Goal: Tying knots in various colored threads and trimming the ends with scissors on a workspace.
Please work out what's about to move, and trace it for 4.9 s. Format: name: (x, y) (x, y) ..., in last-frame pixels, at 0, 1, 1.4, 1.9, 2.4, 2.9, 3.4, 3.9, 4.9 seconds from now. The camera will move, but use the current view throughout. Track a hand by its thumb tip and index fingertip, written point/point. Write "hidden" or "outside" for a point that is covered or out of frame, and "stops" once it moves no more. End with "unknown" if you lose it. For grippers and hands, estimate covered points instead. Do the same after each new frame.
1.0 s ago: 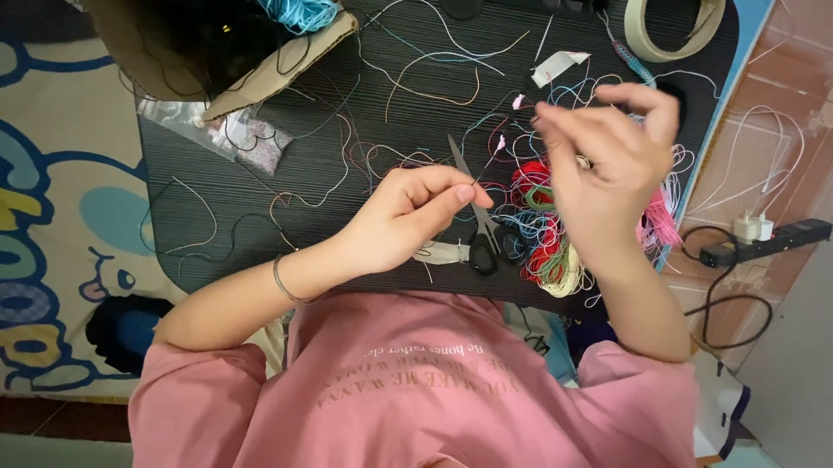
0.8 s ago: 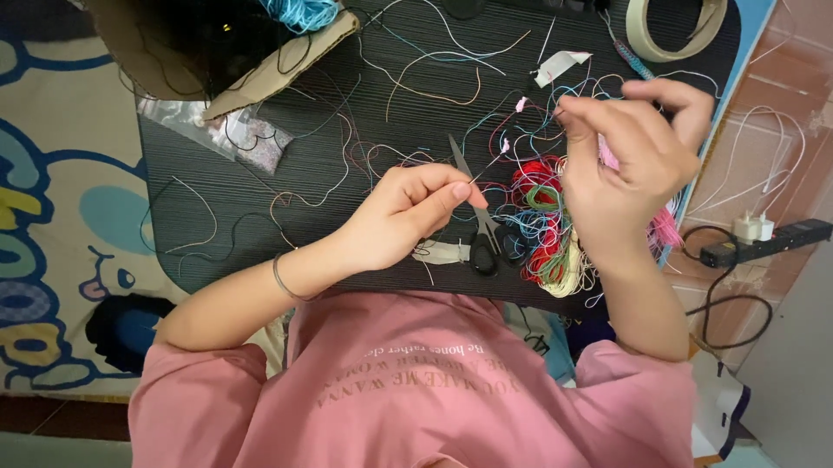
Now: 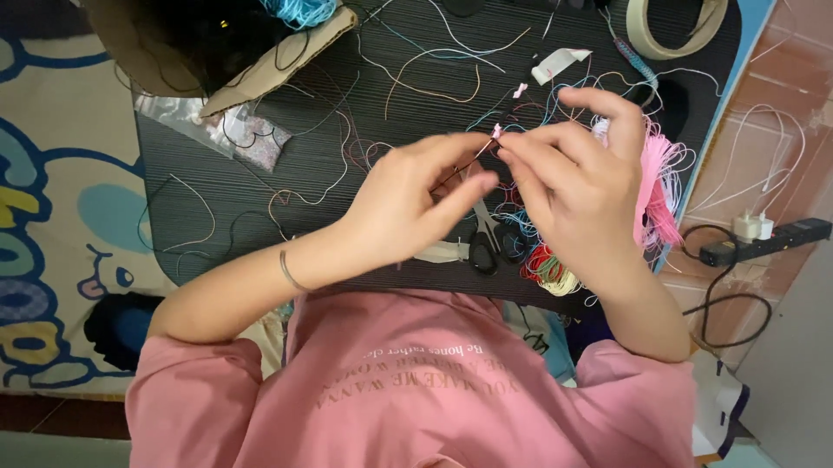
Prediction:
black and white cord with pink bow beads: (496, 134) (511, 148) (505, 143) (525, 147) (510, 145) (516, 145) (513, 146) (516, 147) (535, 150)
left hand: (487, 178)/(493, 146) (486, 168)/(514, 151) (494, 162)/(499, 168) (495, 206)/(487, 234) (483, 175)/(475, 185) (478, 196)/(485, 213) (490, 223)/(498, 242) (479, 218)/(483, 232) (495, 223)/(490, 234)
right hand: (508, 142)/(502, 135) (516, 176)/(530, 164) (512, 169)/(511, 169) (531, 189)/(520, 196) (506, 185)/(493, 178) (515, 282)/(520, 275) (526, 198)/(509, 186) (539, 132)/(539, 142) (549, 193)/(538, 205)

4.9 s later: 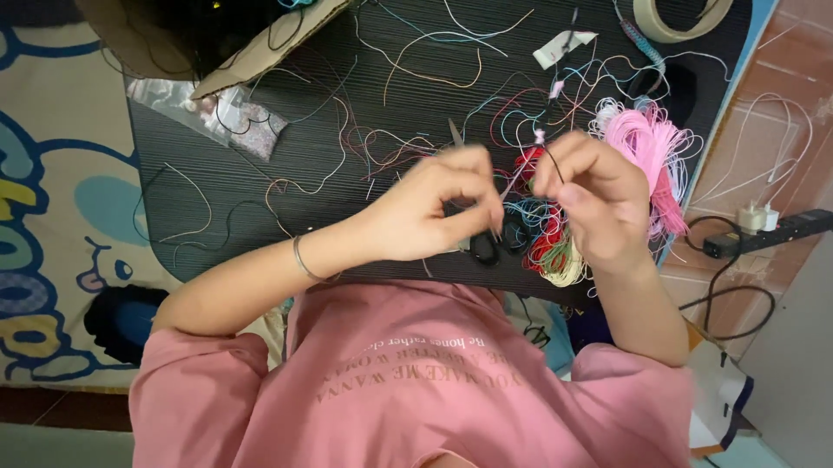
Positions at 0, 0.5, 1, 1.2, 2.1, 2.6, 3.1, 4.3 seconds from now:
black and white cord with pink bow beads: (539, 138) (514, 123) (516, 131) (510, 134) (531, 144) (518, 137) (517, 127) (510, 137)
left hand: (498, 213)/(492, 224) (479, 177)/(472, 188) (476, 205)/(483, 232) (480, 221)/(490, 242) (462, 212)/(461, 235) (481, 231)/(484, 248) (470, 183)/(470, 193) (472, 217)/(480, 240)
right hand: (552, 182)/(542, 194) (501, 173)/(494, 175) (472, 269)/(469, 268) (505, 251)/(490, 235) (586, 113)/(577, 118) (510, 188)/(514, 193) (511, 186)/(492, 185) (502, 215)/(498, 198)

